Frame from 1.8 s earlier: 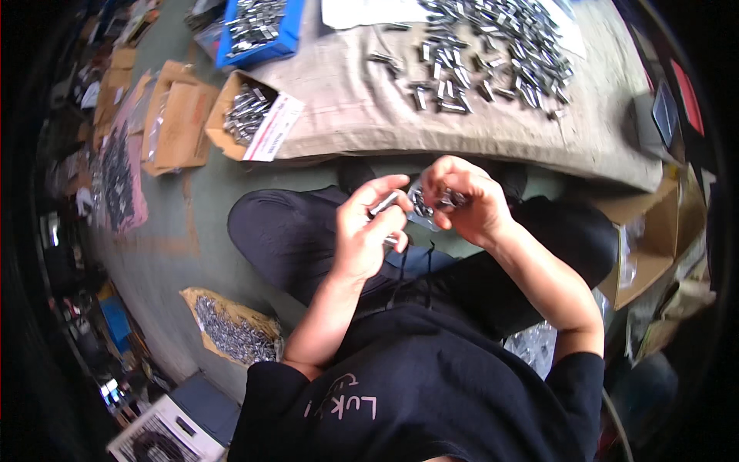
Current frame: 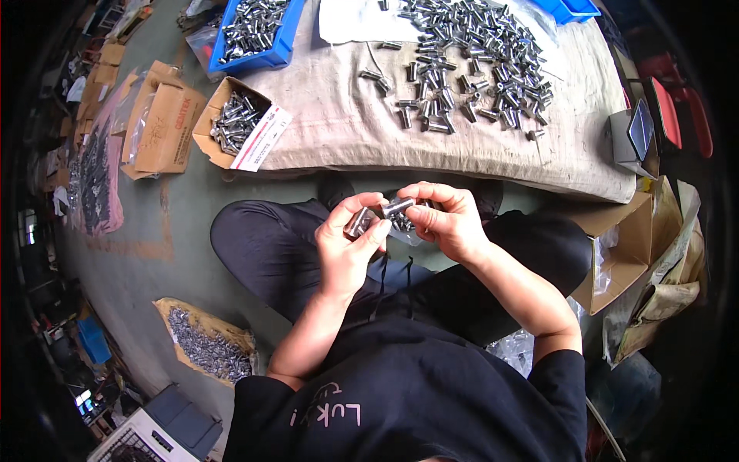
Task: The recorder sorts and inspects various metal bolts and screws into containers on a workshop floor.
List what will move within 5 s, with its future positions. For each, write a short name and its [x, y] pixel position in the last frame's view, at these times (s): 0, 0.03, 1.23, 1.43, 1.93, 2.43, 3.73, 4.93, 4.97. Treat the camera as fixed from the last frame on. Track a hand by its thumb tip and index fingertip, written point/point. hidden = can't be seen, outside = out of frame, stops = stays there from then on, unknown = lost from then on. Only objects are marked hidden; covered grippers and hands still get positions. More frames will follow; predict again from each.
first handful of steel bolts: [360, 223] [360, 223] [365, 227] [363, 224] [373, 232] [415, 237] [419, 228] [415, 244] [415, 244]
left hand: [384, 221]/[379, 196] [385, 222]/[379, 196] [377, 216]/[380, 204] [387, 226]/[381, 201] [365, 207]/[377, 186] [386, 208]/[389, 189] [390, 216]/[392, 198] [387, 207]/[389, 182] [388, 206]/[389, 183]
right hand: [410, 211]/[402, 196] [410, 210]/[403, 196] [404, 220]/[396, 203] [407, 218]/[396, 203] [415, 203]/[412, 209] [402, 212]/[395, 223] [412, 207]/[400, 196] [395, 223]/[392, 224] [396, 222]/[393, 224]

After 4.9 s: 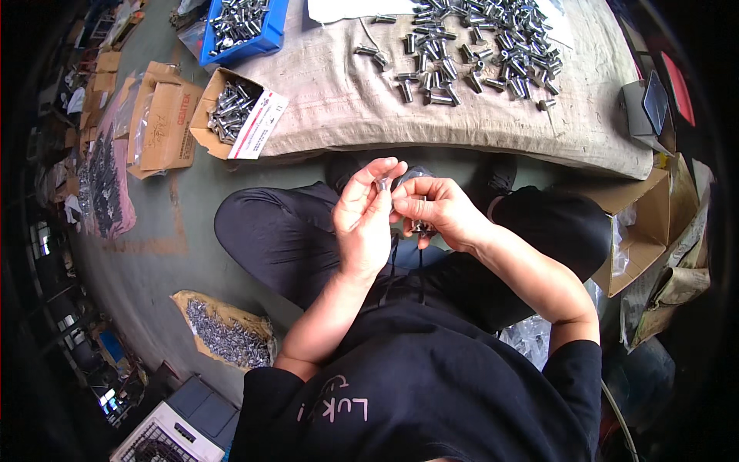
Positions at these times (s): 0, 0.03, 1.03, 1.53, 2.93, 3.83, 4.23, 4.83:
first handful of steel bolts: [420, 225] [421, 225] [428, 202] [429, 205] [428, 195] [428, 197] [428, 197] [447, 200]
steel bolt: [383, 185] [384, 185] [395, 188] [400, 188] [397, 191] [401, 191] [400, 189] hidden
left hand: [388, 186]/[388, 161] [388, 186]/[388, 161] [376, 190]/[384, 178] [385, 204]/[387, 177] [380, 191]/[373, 183] [393, 198]/[381, 179] [400, 199]/[390, 185] [398, 194]/[381, 181]
right hand: [397, 203]/[396, 205] [398, 203]/[396, 205] [407, 199]/[408, 186] [414, 193]/[408, 177] [404, 204]/[403, 191] [411, 196]/[403, 181] [412, 196]/[404, 181] [434, 181]/[433, 183]

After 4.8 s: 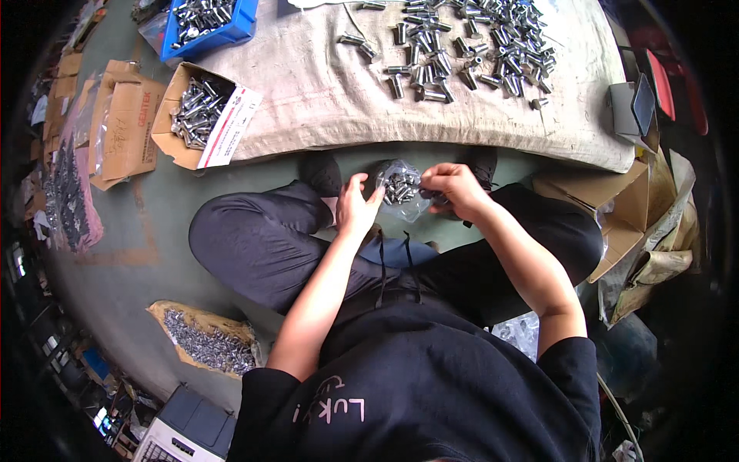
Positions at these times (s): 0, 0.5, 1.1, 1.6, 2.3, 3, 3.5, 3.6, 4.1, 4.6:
second handful of steel bolts: hidden hidden hidden hidden [418, 60] [413, 62] [409, 63] [406, 63] [373, 31] [379, 42]
left hand: [382, 190]/[363, 176] [386, 195]/[381, 179] [419, 85]/[396, 40] [371, 25]/[364, 7] [433, 64]/[430, 42] [428, 85]/[435, 58] [420, 75]/[426, 56] [419, 71]/[426, 55] [382, 16]/[379, 13] [371, 17]/[383, 26]
right hand: [423, 178]/[421, 180] [413, 187]/[411, 175] [427, 229]/[424, 224] [424, 222]/[421, 216] [419, 215]/[415, 209] [418, 220]/[414, 214] [413, 223]/[410, 216] [413, 224]/[410, 218] [412, 225]/[409, 219] [423, 197]/[420, 192]

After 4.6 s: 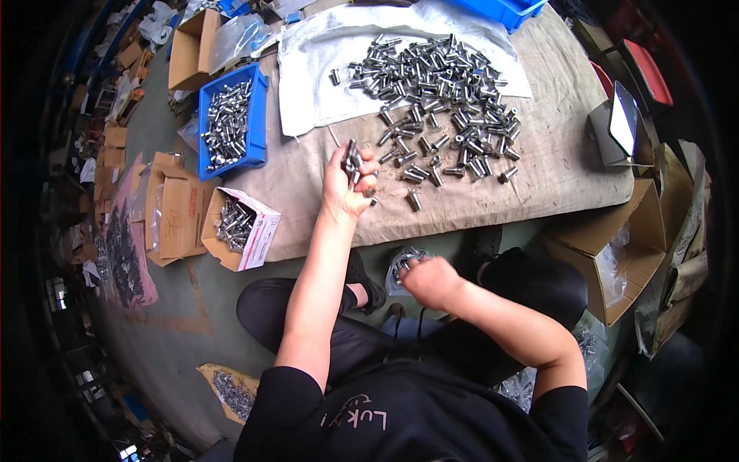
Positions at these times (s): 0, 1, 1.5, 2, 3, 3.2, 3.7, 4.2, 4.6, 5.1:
second handful of steel bolts: [352, 164] [368, 284] [365, 288] [361, 292] [361, 291] [364, 292] [366, 289] [354, 290] [352, 286] [346, 287]
small bunch of steel bolts: hidden hidden [403, 287] [410, 292] [403, 290] [402, 290] [410, 294] [407, 271] [401, 287] [397, 301]
left hand: [343, 143]/[352, 150] [336, 259]/[367, 259] [331, 262]/[365, 264] [323, 265]/[364, 268] [324, 266]/[362, 264] [328, 268]/[368, 266] [331, 268]/[367, 266] [330, 267]/[354, 266] [328, 261]/[348, 261] [323, 263]/[340, 259]
right hand: [415, 284]/[413, 279] [391, 278]/[395, 265] [384, 303]/[377, 290] [385, 309]/[379, 298] [383, 300]/[376, 280] [382, 303]/[379, 289] [385, 301]/[384, 290] [384, 278]/[389, 279] [375, 301]/[382, 296] [378, 317]/[380, 311]

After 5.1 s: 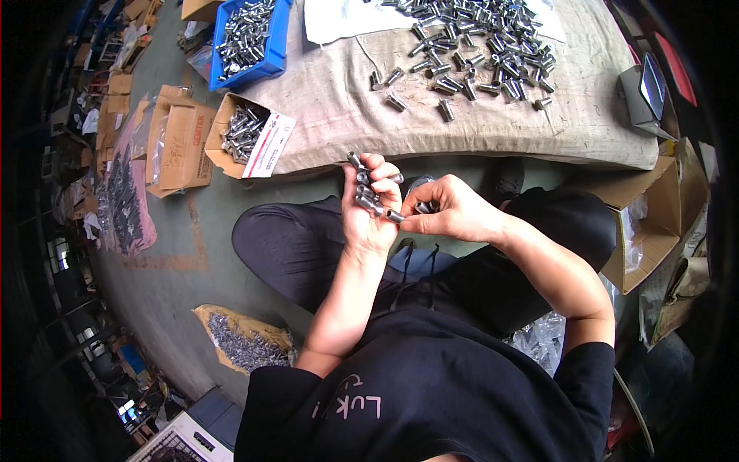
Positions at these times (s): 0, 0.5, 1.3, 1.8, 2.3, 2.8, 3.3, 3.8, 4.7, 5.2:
second handful of steel bolts: [367, 189] [355, 187] [383, 195] [397, 199] [379, 220] [388, 225] [398, 224] [389, 224] [383, 213] [388, 225]
steel bolt: hidden hidden [416, 186] [433, 155] [410, 174] [412, 192] hidden hidden hidden hidden
left hand: [342, 161]/[364, 156] [329, 161]/[352, 154] [400, 167]/[420, 168] [384, 164]/[404, 174] [359, 179]/[388, 178] [368, 184]/[399, 181] [371, 183]/[402, 176] [369, 186]/[393, 182] [362, 177]/[379, 172] [397, 194]/[402, 188]
right hand: [404, 223]/[405, 221] [408, 222]/[400, 229] [399, 195]/[400, 176] [419, 160]/[408, 161] [424, 176]/[406, 164] [427, 170]/[410, 185] [415, 184]/[411, 192] [417, 192]/[412, 181] [407, 209]/[403, 186] [417, 182]/[402, 177]

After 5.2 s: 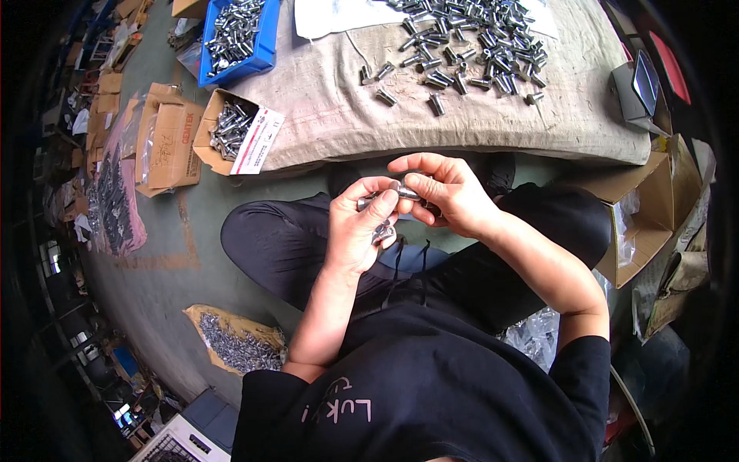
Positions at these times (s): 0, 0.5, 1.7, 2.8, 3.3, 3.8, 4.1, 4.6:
second handful of steel bolts: [379, 221] [383, 219] [366, 211] [381, 215] [380, 220] [369, 213] [384, 222] [383, 215]
steel bolt: hidden hidden hidden hidden [390, 189] [394, 184] [417, 185] hidden
left hand: [388, 189]/[393, 182] [363, 175]/[397, 178] [377, 193]/[374, 174] [358, 173]/[384, 167] [352, 176]/[388, 184] [390, 198]/[384, 176] [382, 186]/[388, 169] [364, 174]/[384, 171]
right hand: [408, 177]/[393, 172] [419, 167]/[417, 182] [409, 185]/[400, 172] [391, 216]/[390, 204] [402, 194]/[396, 187] [407, 188]/[400, 173] [423, 168]/[417, 172] [394, 207]/[386, 201]

